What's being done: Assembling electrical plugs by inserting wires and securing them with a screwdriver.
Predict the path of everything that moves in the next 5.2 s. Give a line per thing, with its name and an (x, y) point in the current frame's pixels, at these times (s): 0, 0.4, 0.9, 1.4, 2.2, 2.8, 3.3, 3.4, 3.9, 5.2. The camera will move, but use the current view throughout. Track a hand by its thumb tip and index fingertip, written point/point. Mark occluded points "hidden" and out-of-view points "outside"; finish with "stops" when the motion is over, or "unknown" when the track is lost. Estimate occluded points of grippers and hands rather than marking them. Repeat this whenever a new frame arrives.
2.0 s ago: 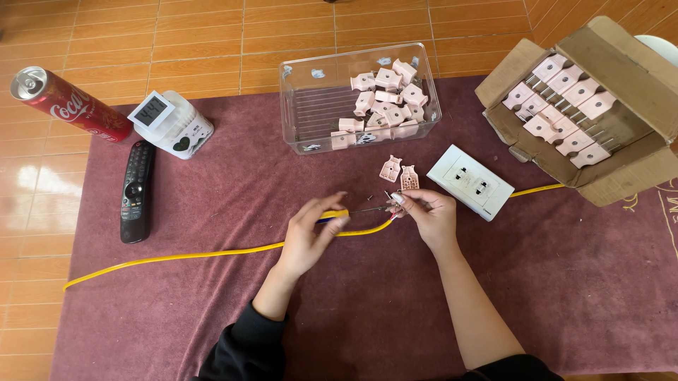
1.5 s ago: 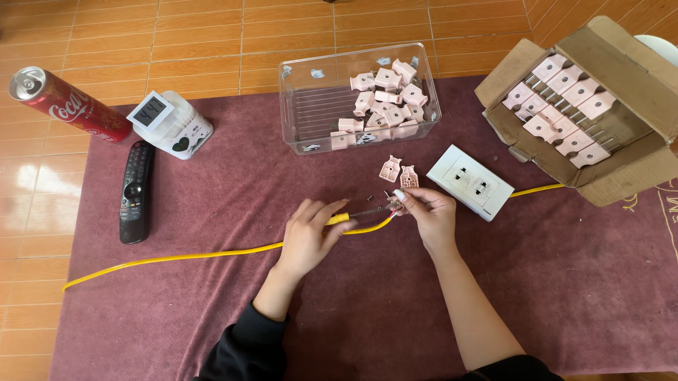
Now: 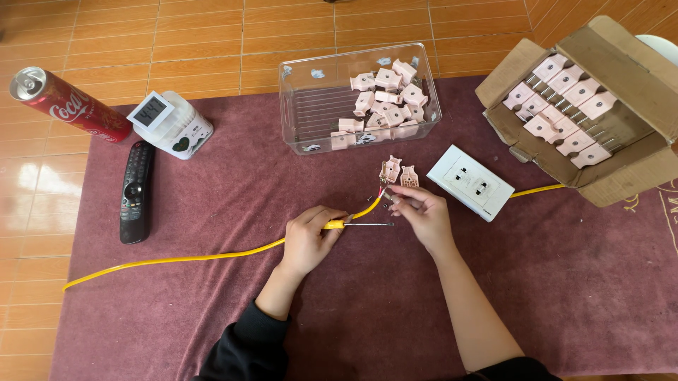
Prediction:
yellow-handled screwdriver: (342, 224) (345, 228) (345, 228) (345, 227) (350, 227) (353, 233) (355, 235) (355, 235) (340, 217) (336, 222)
left hand: (342, 220)/(346, 216) (344, 223)/(347, 219) (343, 224)/(347, 219) (344, 223)/(346, 219) (350, 228)/(350, 224) (352, 234)/(350, 233) (354, 239)/(352, 238) (353, 239)/(352, 234) (344, 223)/(342, 212) (329, 211)/(331, 195)
right hand: (396, 201)/(393, 187) (398, 199)/(395, 190) (397, 202)/(391, 200) (394, 209)/(391, 202) (407, 194)/(407, 188) (401, 195)/(403, 188) (403, 195)/(405, 189) (404, 196)/(406, 190) (405, 194)/(405, 191) (391, 203)/(393, 202)

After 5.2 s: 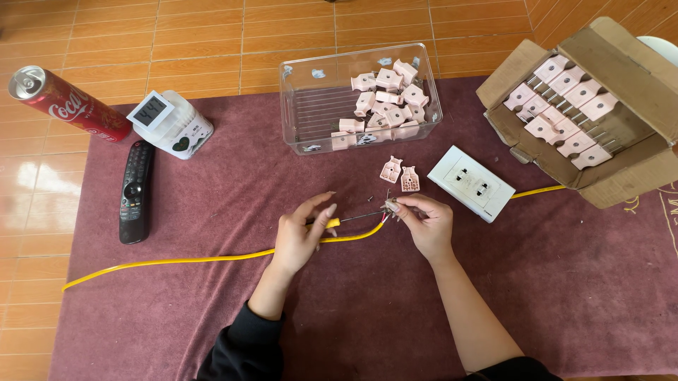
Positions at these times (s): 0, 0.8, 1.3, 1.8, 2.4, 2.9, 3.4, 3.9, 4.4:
yellow-handled screwdriver: (336, 222) (339, 214) (342, 218) (341, 218) (304, 196) stops
pink ribbed plug shell half: (410, 179) (410, 179) (410, 179) (410, 179) (410, 179) (405, 184) (401, 188) (408, 194) (405, 192)
left hand: (329, 211)/(331, 195) (336, 218)/(342, 203) (338, 226)/(351, 226) (338, 221)/(347, 210) (352, 226)/(351, 214) (348, 218)/(351, 214) stops
right hand: (391, 203)/(393, 202) (399, 201)/(400, 198) (402, 199)/(402, 194) (399, 199)/(399, 194) (399, 199)/(398, 193) (380, 204)/(390, 174) (390, 201)/(398, 177) (395, 202)/(418, 179) (406, 193)/(414, 195)

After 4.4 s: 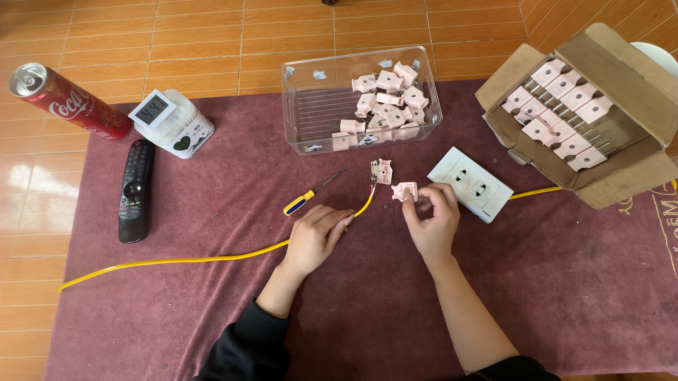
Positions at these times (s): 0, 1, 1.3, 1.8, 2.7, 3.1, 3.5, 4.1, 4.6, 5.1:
yellow cable with metal prongs: (233, 257) (233, 270) stops
pink ribbed plug shell half: (406, 192) (405, 196) (407, 192) (396, 198) (385, 208) (364, 229) (371, 221) stops
pink plug cover half: (385, 171) (385, 171) (385, 171) (385, 171) (385, 171) (385, 171) (385, 171) hidden hidden (324, 226)
left hand: (347, 218)/(352, 214) (360, 228)/(367, 217) (362, 230)/(370, 221) (360, 231)/(371, 225) (359, 224)/(358, 210) (358, 223)/(362, 214) (364, 199)/(366, 182) (357, 199)/(361, 167) (335, 211)/(343, 207) (328, 237)/(334, 205)
right hand: (406, 193)/(415, 195) (400, 195)/(393, 188) (403, 195)/(400, 185) (395, 209)/(390, 186) (387, 207)/(381, 197) (357, 232)/(351, 222) (366, 221)/(358, 215) (371, 223)/(362, 218) (371, 214)/(363, 215) (370, 214)/(362, 215)

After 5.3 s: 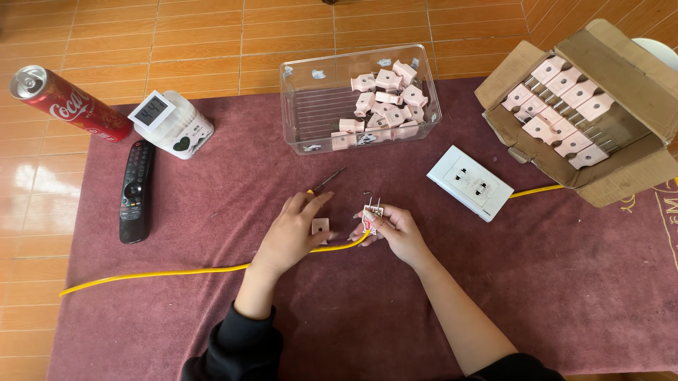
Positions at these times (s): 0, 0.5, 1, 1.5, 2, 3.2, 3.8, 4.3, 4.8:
yellow-handled screwdriver: (310, 192) (310, 192) (310, 192) (310, 192) (310, 192) (299, 196) (324, 198) (330, 199) (343, 207)
pink ribbed plug shell half: (372, 219) (369, 222) (369, 222) (369, 222) (370, 224) (397, 201) (391, 196) stops
pink plug cover half: (320, 230) (325, 220) (331, 221) (342, 205) (366, 220) (397, 198) (391, 192) stops
small metal screw: (367, 193) (367, 193) (367, 193) (367, 193) (367, 193) (367, 193) (367, 193) (376, 188) (388, 195)
left hand: (327, 240)/(331, 197) (326, 239)/(334, 205) (325, 240)/(335, 210) (344, 228)/(342, 193) (360, 235)/(370, 226) (313, 198)/(309, 192) (325, 201)/(323, 194) (323, 204)/(325, 195) (342, 216)/(343, 202)
right hand: (368, 215)/(360, 215) (367, 216)/(358, 217) (366, 216)/(358, 217) (365, 218)/(358, 217) (368, 229)/(361, 219) (393, 201)/(394, 201) (388, 202)/(389, 196) stops

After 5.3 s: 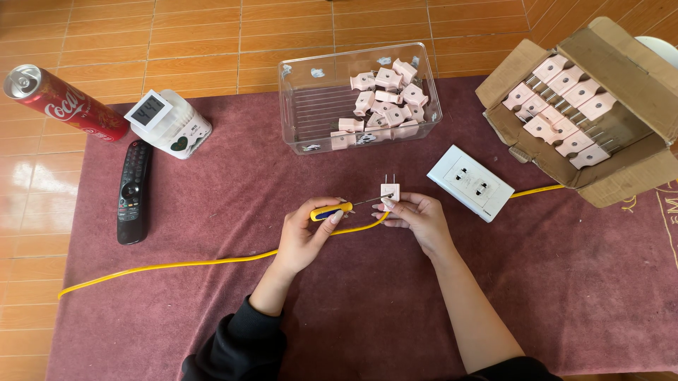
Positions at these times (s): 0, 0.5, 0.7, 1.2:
pink ribbed plug shell half: (390, 196) (393, 199) (409, 194) (405, 196)
pink plug cover half: (390, 193) (393, 196) (409, 191) (406, 192)
left hand: (341, 216)/(343, 202) (338, 212)/(340, 202) (333, 204)/(337, 198) (331, 200)/(336, 195)
right hand: (389, 203)/(388, 197) (396, 197)/(394, 196) (412, 190)/(406, 191) (405, 196)/(402, 193)

